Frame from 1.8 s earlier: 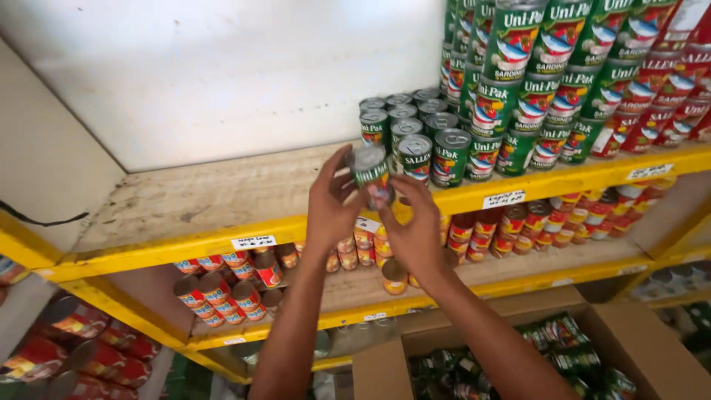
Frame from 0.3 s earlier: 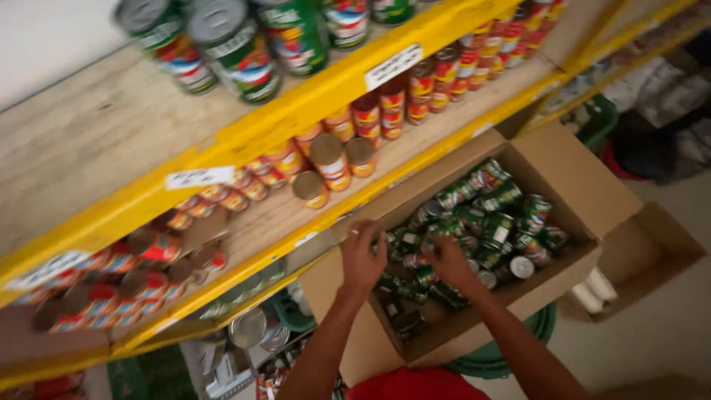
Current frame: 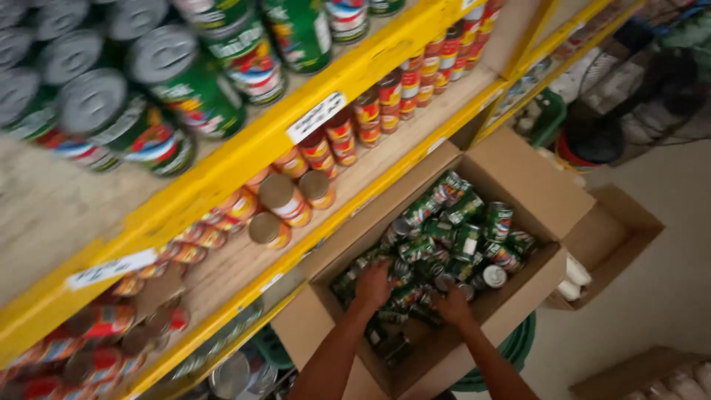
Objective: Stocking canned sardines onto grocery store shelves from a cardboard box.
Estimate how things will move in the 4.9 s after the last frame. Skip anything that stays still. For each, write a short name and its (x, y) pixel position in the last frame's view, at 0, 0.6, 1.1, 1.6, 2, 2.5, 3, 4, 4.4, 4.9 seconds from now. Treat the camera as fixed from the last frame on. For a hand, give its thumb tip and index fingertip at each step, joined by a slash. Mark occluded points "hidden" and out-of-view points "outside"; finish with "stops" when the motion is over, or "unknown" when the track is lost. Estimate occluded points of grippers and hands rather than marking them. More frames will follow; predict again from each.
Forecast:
green Uni-Pak sardine can: hidden (393, 266) (373, 274) (115, 253) (81, 156) (96, 136) (88, 173) stops
green Uni-Pak sardine can: hidden hidden hidden hidden hidden hidden hidden (464, 233) (440, 223) (117, 4)
left hand: (394, 282)/(389, 260) (393, 275)/(390, 256) (357, 291)/(351, 248) (148, 282)/(42, 239) (91, 180)/outside (117, 169)/(32, 125) (384, 234)/(375, 218) (460, 223)/(469, 222) (433, 240)/(432, 206) (53, 71)/outside
right hand: (431, 291)/(438, 278) (417, 285)/(417, 276) (382, 296)/(385, 260) (195, 282)/(174, 241) (129, 220)/(118, 155) (153, 222)/(137, 170) (450, 226)/(473, 214) (475, 237)/(481, 225) (446, 247)/(461, 210) (117, 79)/outside

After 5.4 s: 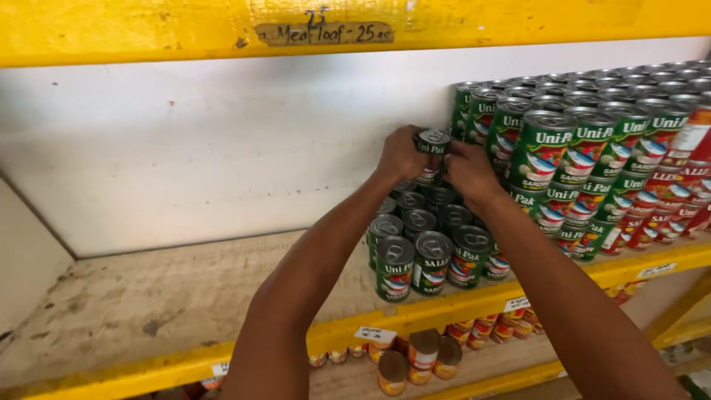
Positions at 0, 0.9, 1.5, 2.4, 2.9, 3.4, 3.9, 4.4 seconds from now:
green Uni-Pak sardine can: hidden hidden hidden hidden hidden outside (463, 331) (439, 228)
left hand: (436, 156)/(425, 132) (414, 176)/(401, 152) outside outside outside outside outside/(466, 352) (459, 275)/(437, 240)
right hand: (445, 160)/(432, 150) (475, 252)/(465, 222) outside outside outside outside outside/(511, 348) (467, 286)/(485, 243)

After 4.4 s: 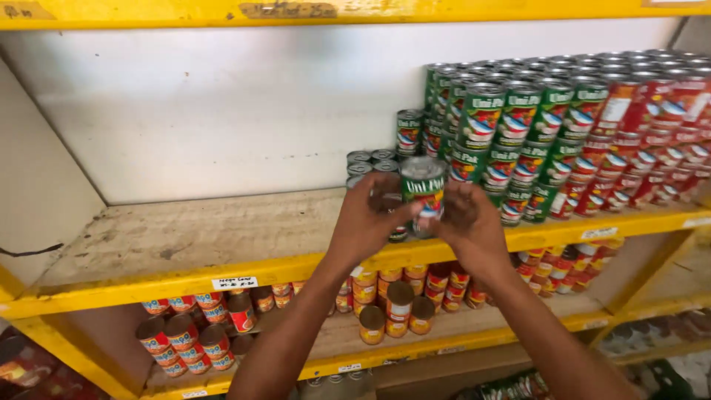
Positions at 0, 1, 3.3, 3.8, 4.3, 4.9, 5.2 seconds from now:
green Uni-Pak sardine can: (423, 193) (418, 135) stops
left hand: (416, 207)/(403, 183) (423, 140)/(408, 133) unknown
right hand: (427, 222)/(444, 189) (422, 157)/(412, 139) outside outside outside outside outside

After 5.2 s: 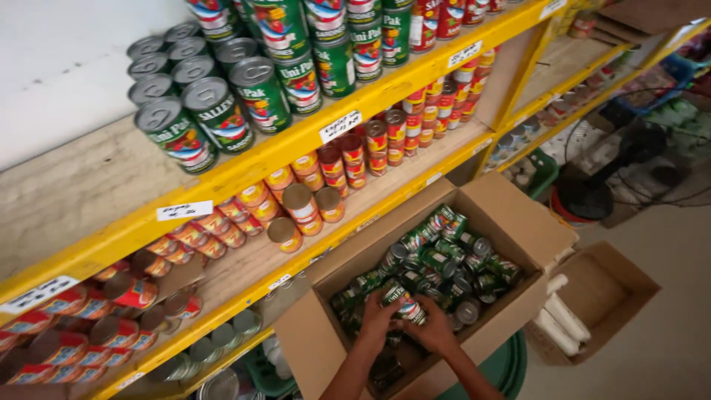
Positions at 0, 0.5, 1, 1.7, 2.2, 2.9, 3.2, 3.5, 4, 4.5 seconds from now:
green Uni-Pak sardine can: (404, 304) (360, 222) (189, 12) (222, 7) outside hidden hidden hidden hidden hidden
green Uni-Pak sardine can: hidden hidden hidden hidden hidden hidden hidden hidden (399, 323) (383, 327)
left hand: (402, 297)/(391, 290) (360, 236)/(337, 195) (220, 41)/(159, 1) (238, 21)/outside (236, 18)/outside (362, 265)/(354, 255) (383, 332)/(379, 321) (384, 354)/(381, 341) (384, 336)/(383, 331) (375, 326)/(374, 313)
right hand: (403, 322)/(414, 296) (376, 244)/(380, 213) (246, 60)/(239, 16) (260, 45)/(242, 22) (262, 41)/(248, 19) (405, 265)/(404, 261) (418, 309)/(422, 313) (414, 309)/(422, 308) (409, 309)/(405, 312) (391, 319)/(382, 318)

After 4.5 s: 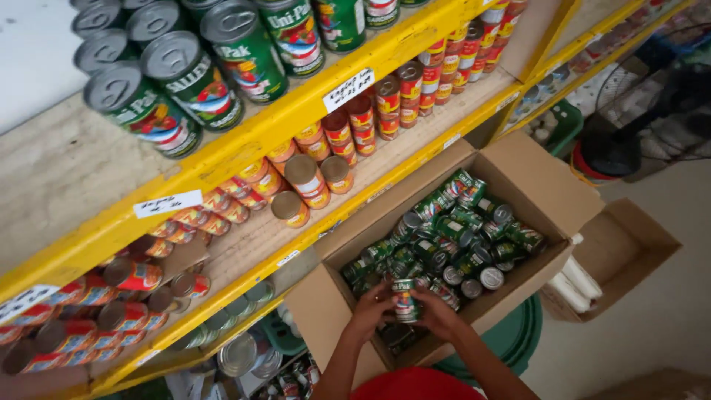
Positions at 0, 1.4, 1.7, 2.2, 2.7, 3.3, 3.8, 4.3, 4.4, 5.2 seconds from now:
green Uni-Pak sardine can: (405, 301) outside outside outside outside outside stops
left hand: (396, 298)/(394, 285) outside (221, 11)/outside (219, 16)/outside (226, 18)/outside (236, 118)/(192, 98) (390, 282)/(384, 270) (407, 320)/(405, 320) (409, 318)/(407, 318) (396, 293)/(402, 288)
right hand: (413, 292)/(403, 290) outside (264, 0)/outside (270, 18)/outside (276, 23)/outside (341, 119)/(336, 101) (424, 293)/(424, 289) (417, 314)/(416, 300) (418, 317)/(417, 302) (434, 288)/(427, 290)

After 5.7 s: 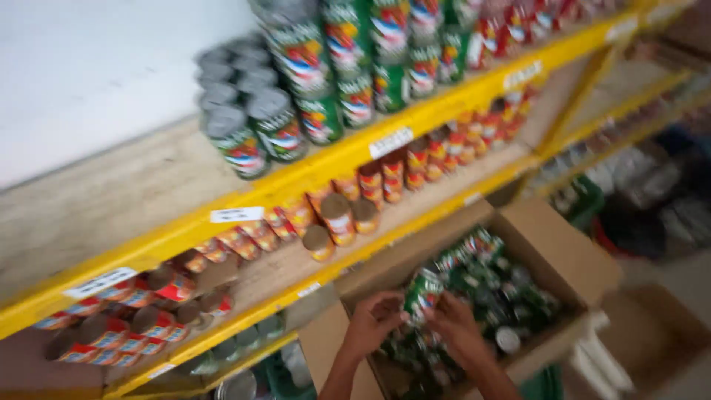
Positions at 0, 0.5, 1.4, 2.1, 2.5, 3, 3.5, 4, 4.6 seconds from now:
green Uni-Pak sardine can: (422, 296) (362, 207) (237, 2) (253, 9) (237, 19) hidden hidden hidden hidden
green Uni-Pak sardine can: hidden hidden hidden hidden hidden hidden hidden (411, 353) (410, 296)
left hand: (405, 316)/(405, 298) (361, 237)/(334, 197) (247, 4)/outside (260, 17)/outside outside (377, 293)/(375, 288) (415, 360)/(413, 351) (413, 360)/(411, 350) (407, 308)/(402, 290)
right hand: (429, 310)/(427, 297) (371, 230)/(380, 191) (246, 5)/(232, 2) (257, 26)/(238, 14) (270, 136)/(256, 118) (438, 317)/(442, 319) (427, 350)/(428, 342) (422, 356)/(419, 347) (422, 292)/(425, 280)

